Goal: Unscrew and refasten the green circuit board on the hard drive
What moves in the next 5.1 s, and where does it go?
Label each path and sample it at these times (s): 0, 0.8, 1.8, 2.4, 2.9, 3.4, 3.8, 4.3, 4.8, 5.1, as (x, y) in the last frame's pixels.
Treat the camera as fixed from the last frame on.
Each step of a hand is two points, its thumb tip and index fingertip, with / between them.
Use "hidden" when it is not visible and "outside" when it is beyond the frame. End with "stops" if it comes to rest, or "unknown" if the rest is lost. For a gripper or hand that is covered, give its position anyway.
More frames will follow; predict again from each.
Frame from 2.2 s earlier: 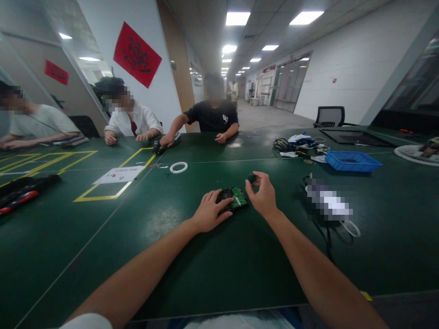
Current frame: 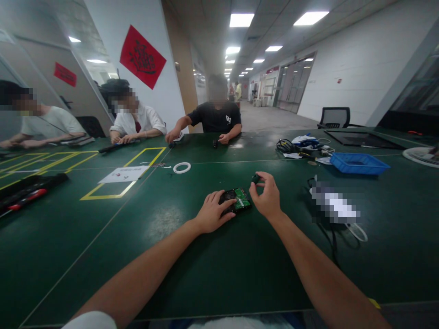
screwdriver with dark green handle: (254, 181) (258, 181) hidden (252, 190) (252, 191) (251, 198) stops

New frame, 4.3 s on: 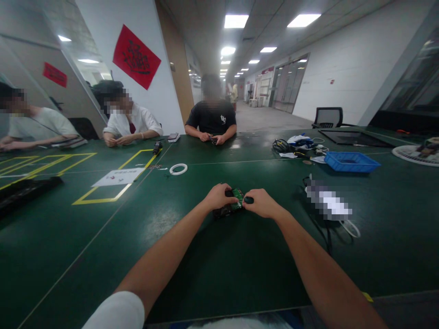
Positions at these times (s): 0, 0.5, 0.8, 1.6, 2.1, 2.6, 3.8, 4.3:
hard drive with green circuit board: (229, 204) (229, 204) (229, 204) (230, 204) (226, 211) (229, 209) (239, 213) (240, 214)
screwdriver with dark green handle: (248, 200) (249, 200) (249, 200) (256, 185) (255, 181) (256, 179) (252, 181) (252, 181)
left hand: (237, 200)/(232, 190) (237, 200)/(232, 190) (237, 200)/(232, 190) (236, 199)/(223, 194) (219, 206)/(215, 199) (219, 229)/(223, 191) (231, 228)/(235, 203) (231, 228)/(236, 203)

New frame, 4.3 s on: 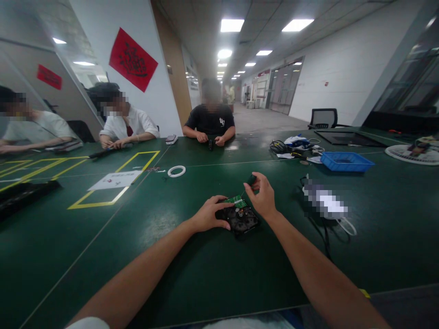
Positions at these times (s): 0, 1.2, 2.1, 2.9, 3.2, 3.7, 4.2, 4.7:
left hand: (230, 229)/(234, 204) (229, 229)/(234, 204) (229, 229)/(234, 204) (230, 229)/(234, 204) (229, 229)/(234, 204) (229, 229)/(234, 204) (230, 229)/(234, 204) (229, 211)/(234, 204)

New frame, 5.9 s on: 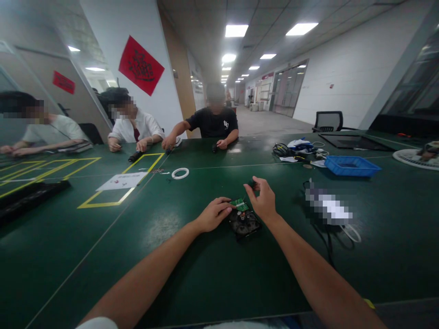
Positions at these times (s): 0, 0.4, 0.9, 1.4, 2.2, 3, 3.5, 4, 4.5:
screwdriver with dark green handle: (252, 186) (250, 185) (250, 186) (250, 186) (250, 184) (263, 184) (259, 188) (253, 192) (253, 194)
left hand: (230, 209)/(236, 207) (231, 210)/(236, 207) (231, 211)/(236, 207) (231, 211)/(236, 207) (231, 208)/(236, 205) (221, 188)/(221, 190) (222, 186)/(223, 187) (243, 195)/(239, 192) (243, 193)/(238, 191)
right hand: (248, 186)/(253, 178) (247, 186)/(252, 178) (248, 187)/(251, 177) (247, 187)/(251, 177) (247, 187)/(253, 175) (260, 184)/(265, 174) unknown

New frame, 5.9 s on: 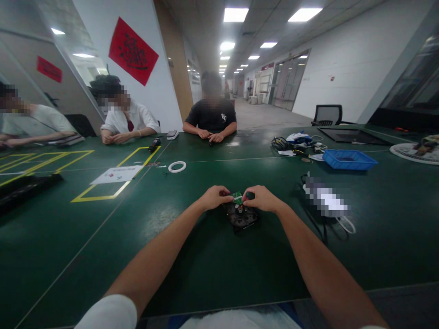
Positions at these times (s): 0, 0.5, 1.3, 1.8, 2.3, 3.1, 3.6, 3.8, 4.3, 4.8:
hard drive with green circuit board: (239, 211) (239, 211) (239, 211) (240, 212) (235, 206) (231, 204) (237, 204) stops
screwdriver with dark green handle: (250, 196) (250, 194) (250, 196) (250, 194) (256, 188) (252, 180) (251, 180) (248, 181) stops
left hand: (233, 198)/(230, 196) (233, 198)/(230, 196) (233, 198)/(230, 195) (233, 199)/(230, 196) (227, 197)/(222, 194) (222, 214)/(226, 198) (228, 212)/(231, 197) stops
right hand: (246, 202)/(244, 201) (243, 200)/(244, 200) (243, 201)/(244, 200) (245, 199)/(245, 198) (250, 190)/(251, 190) (249, 182)/(251, 171) (246, 183)/(254, 169) (244, 184)/(251, 170) stops

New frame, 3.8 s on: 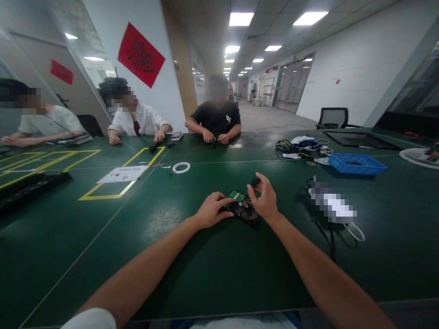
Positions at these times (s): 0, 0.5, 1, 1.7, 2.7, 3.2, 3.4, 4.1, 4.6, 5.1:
left hand: (233, 214)/(236, 199) (233, 214)/(235, 199) (232, 212)/(230, 200) (222, 200)/(226, 198) stops

